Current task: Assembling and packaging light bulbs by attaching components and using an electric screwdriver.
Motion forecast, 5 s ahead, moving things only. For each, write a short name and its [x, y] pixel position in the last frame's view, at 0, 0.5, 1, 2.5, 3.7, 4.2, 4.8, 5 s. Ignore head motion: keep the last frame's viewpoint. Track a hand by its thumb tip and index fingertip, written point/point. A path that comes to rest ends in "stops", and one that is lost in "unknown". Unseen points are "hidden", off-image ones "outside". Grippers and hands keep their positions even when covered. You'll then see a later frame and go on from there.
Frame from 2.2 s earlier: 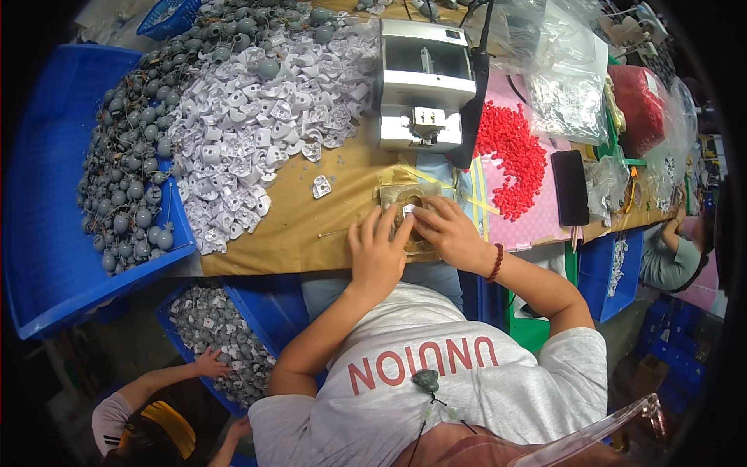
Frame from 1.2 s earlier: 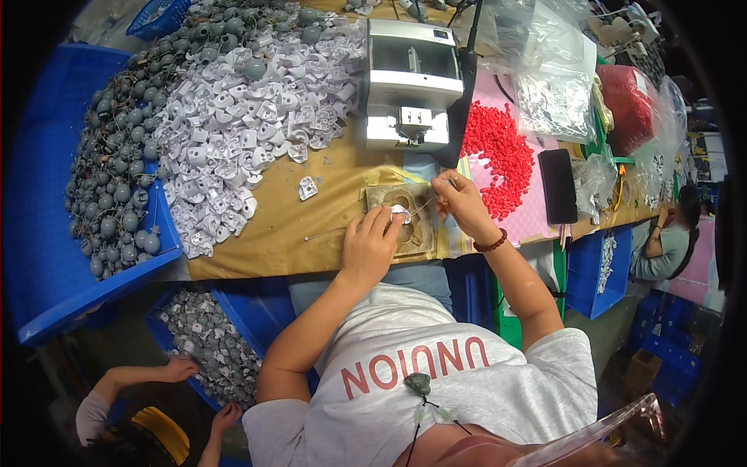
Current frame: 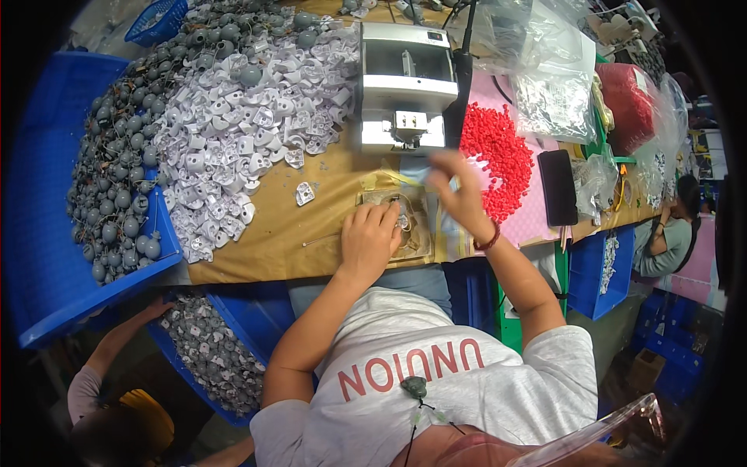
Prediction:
black electric screwdriver: [459, 105] [527, 103] [425, 63] [496, 138] [453, 119] stops
empty blue plastic crate: hidden hidden hidden [261, 422] [261, 422] [284, 415] [296, 412] [296, 419]
grey ball socket with wires: [398, 215] [399, 209] [399, 215] [400, 209] [384, 221] [412, 172] [390, 193] [409, 185]
white plastic housing: [402, 222] [401, 220] [402, 222] [398, 222] hidden hidden [422, 181] [439, 169]
left hand: [395, 231]/[397, 208] [394, 229]/[395, 209] [395, 228]/[395, 208] [397, 229]/[394, 207] [214, 395]/[199, 399] [294, 427]/[280, 429] [301, 415]/[302, 413] [305, 444]/[305, 444]
right hand: [425, 180]/[433, 154] [464, 112]/[492, 68] [388, 96]/[402, 70] [453, 144]/[464, 137] [407, 195]/[402, 178] [435, 133]/[424, 118] [413, 157]/[405, 145] [428, 144]/[419, 131]

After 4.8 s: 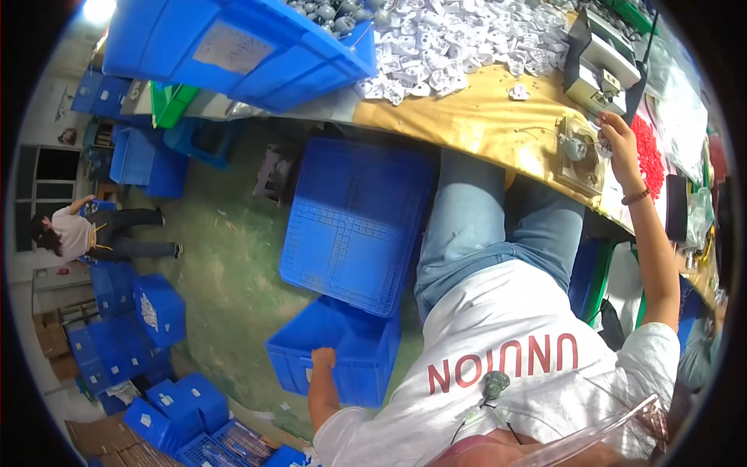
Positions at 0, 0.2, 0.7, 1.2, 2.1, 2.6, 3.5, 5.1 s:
empty blue plastic crate: [336, 348] [329, 356] [276, 396] [269, 277] [353, 233] [351, 227] [351, 228] [434, 185]
grey ball socket with wires: [574, 148] [590, 150] [581, 146] [590, 140] [577, 198] [490, 191] hidden hidden
white plastic housing: [603, 148] [616, 146] [607, 141] [617, 135] [601, 190] [514, 187] hidden hidden
left hand: [331, 356]/[333, 355] [313, 389]/[312, 390] [213, 407]/[215, 406] [203, 354]/[204, 346] [426, 214]/[423, 194] [435, 225]/[434, 206] [421, 247]/[418, 232] [552, 55]/[555, 56]
right hand: [605, 124]/[599, 114] [615, 121]/[610, 110] [604, 115]/[598, 104] [611, 102]/[603, 92] [591, 158]/[586, 149] [497, 158]/[486, 150] [416, 167]/[406, 140] [641, 173]/[642, 161]

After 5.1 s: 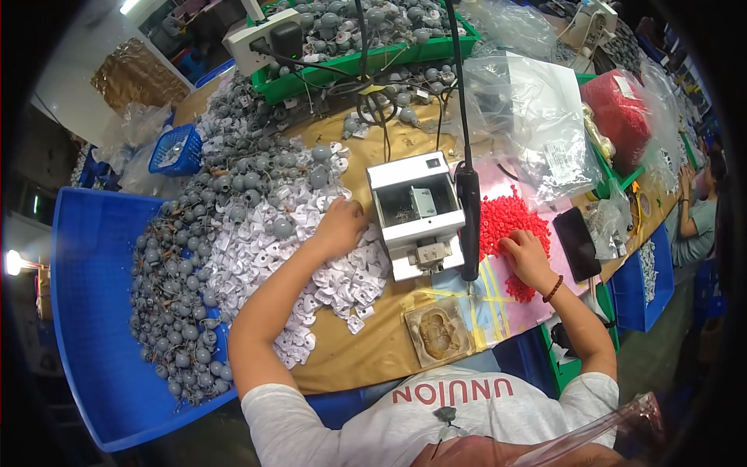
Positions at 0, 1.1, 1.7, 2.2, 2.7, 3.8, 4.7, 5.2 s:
grey ball socket with wires: hidden hidden [329, 178] [311, 179] [268, 382] [414, 417] [429, 409] hidden
white plastic housing: hidden hidden hidden [405, 323] [432, 332] stops
small red plastic insert: hidden hidden hidden [415, 330] hidden [435, 336] stops
left hand: [361, 229]/[364, 224] [357, 136]/[352, 127] [322, 264]/[321, 253] [315, 187]/[307, 166] [250, 403]/[226, 345] [404, 409]/[427, 398] [431, 414]/[446, 402] [426, 355]/[427, 345]
right hand: [509, 254]/[505, 243] [437, 176]/[435, 172] [452, 160]/[449, 152] [420, 335]/[416, 327] [440, 338]/[441, 336] [441, 353]/[437, 331] [449, 388]/[435, 363] [452, 349]/[444, 342]

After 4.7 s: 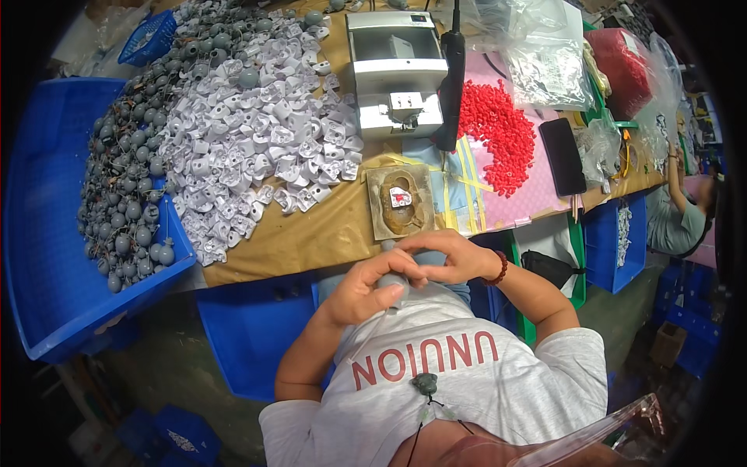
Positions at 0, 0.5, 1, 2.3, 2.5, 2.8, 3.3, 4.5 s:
grey ball socket with wires: [392, 288] hidden hidden hidden hidden hidden [374, 264] [454, 176]
left hand: [396, 291]/[415, 278] [391, 230]/[394, 215] [392, 223]/[398, 210] [381, 227]/[393, 211] [382, 227]/[394, 211] [383, 224]/[393, 211] [389, 230]/[398, 223] [398, 228]/[401, 198]
right hand: [417, 271]/[401, 236] [422, 225]/[413, 213] [415, 214]/[406, 203] [409, 213]/[404, 202] [409, 213]/[402, 201] [414, 215]/[403, 202] [410, 235]/[395, 215] [451, 200]/[440, 181]

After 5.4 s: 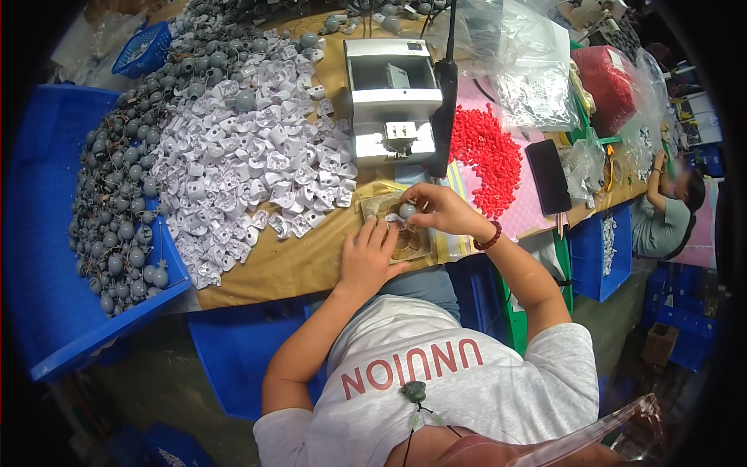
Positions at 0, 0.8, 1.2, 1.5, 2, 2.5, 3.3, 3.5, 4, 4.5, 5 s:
black electric screwdriver: [442, 117] [442, 117] [453, 120] [497, 93] [428, 101] [446, 172] [445, 202] [475, 149] [443, 125] stops
grey ball socket with wires: [406, 211] [394, 219] [396, 215] [396, 214] [393, 215] [392, 215] [392, 214] [394, 211] [395, 218] [394, 218] [315, 313]
white plastic housing: [393, 219] [396, 227] [400, 224] [400, 224] hidden hidden hidden [394, 225] [393, 231] [391, 231] [308, 319]
left hand: [399, 265]/[395, 228] [395, 234]/[394, 210] [393, 231]/[394, 210] [394, 232]/[393, 213] [393, 231]/[391, 212] [392, 231]/[391, 211] [393, 232]/[391, 213] [392, 228]/[387, 210] [394, 234]/[390, 218] [393, 233]/[388, 218] [309, 316]/[314, 299]
right hand: [410, 223]/[401, 200] [409, 200]/[410, 167] [442, 120]/[454, 109] [435, 99]/[455, 69] [392, 136]/[396, 98] [401, 199]/[417, 153] [397, 226]/[399, 207] [424, 171]/[438, 155] [404, 210]/[404, 196] [399, 187]/[399, 187] [456, 193]/[453, 188]

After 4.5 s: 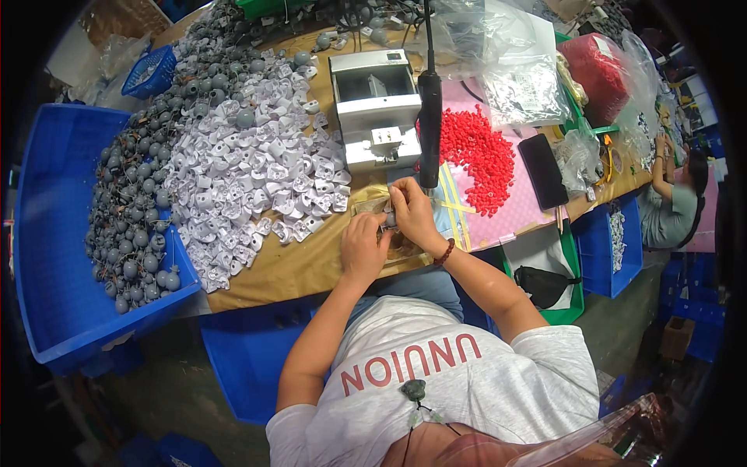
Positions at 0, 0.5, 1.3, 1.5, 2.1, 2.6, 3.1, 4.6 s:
grey ball socket with wires: [389, 219] [316, 312] hidden hidden hidden hidden hidden hidden
white plastic housing: [384, 231] [310, 318] [271, 346] [262, 353] [262, 353] [262, 353] hidden hidden
white plastic housing: hidden hidden hidden [335, 243] [392, 232] [381, 230] [386, 226] hidden
left hand: [388, 234]/[382, 220] [310, 315]/[315, 299] [327, 198]/[331, 184] [335, 255]/[345, 235] [383, 246]/[386, 231] [385, 240]/[381, 216] [341, 215]/[341, 196] [368, 202]/[381, 159]
right hand: [391, 190]/[392, 190] [448, 193]/[445, 188] [463, 191]/[458, 186] [443, 204]/[438, 196] [407, 226]/[410, 218] [387, 240]/[390, 233] [395, 239]/[391, 229] [403, 206]/[393, 175]

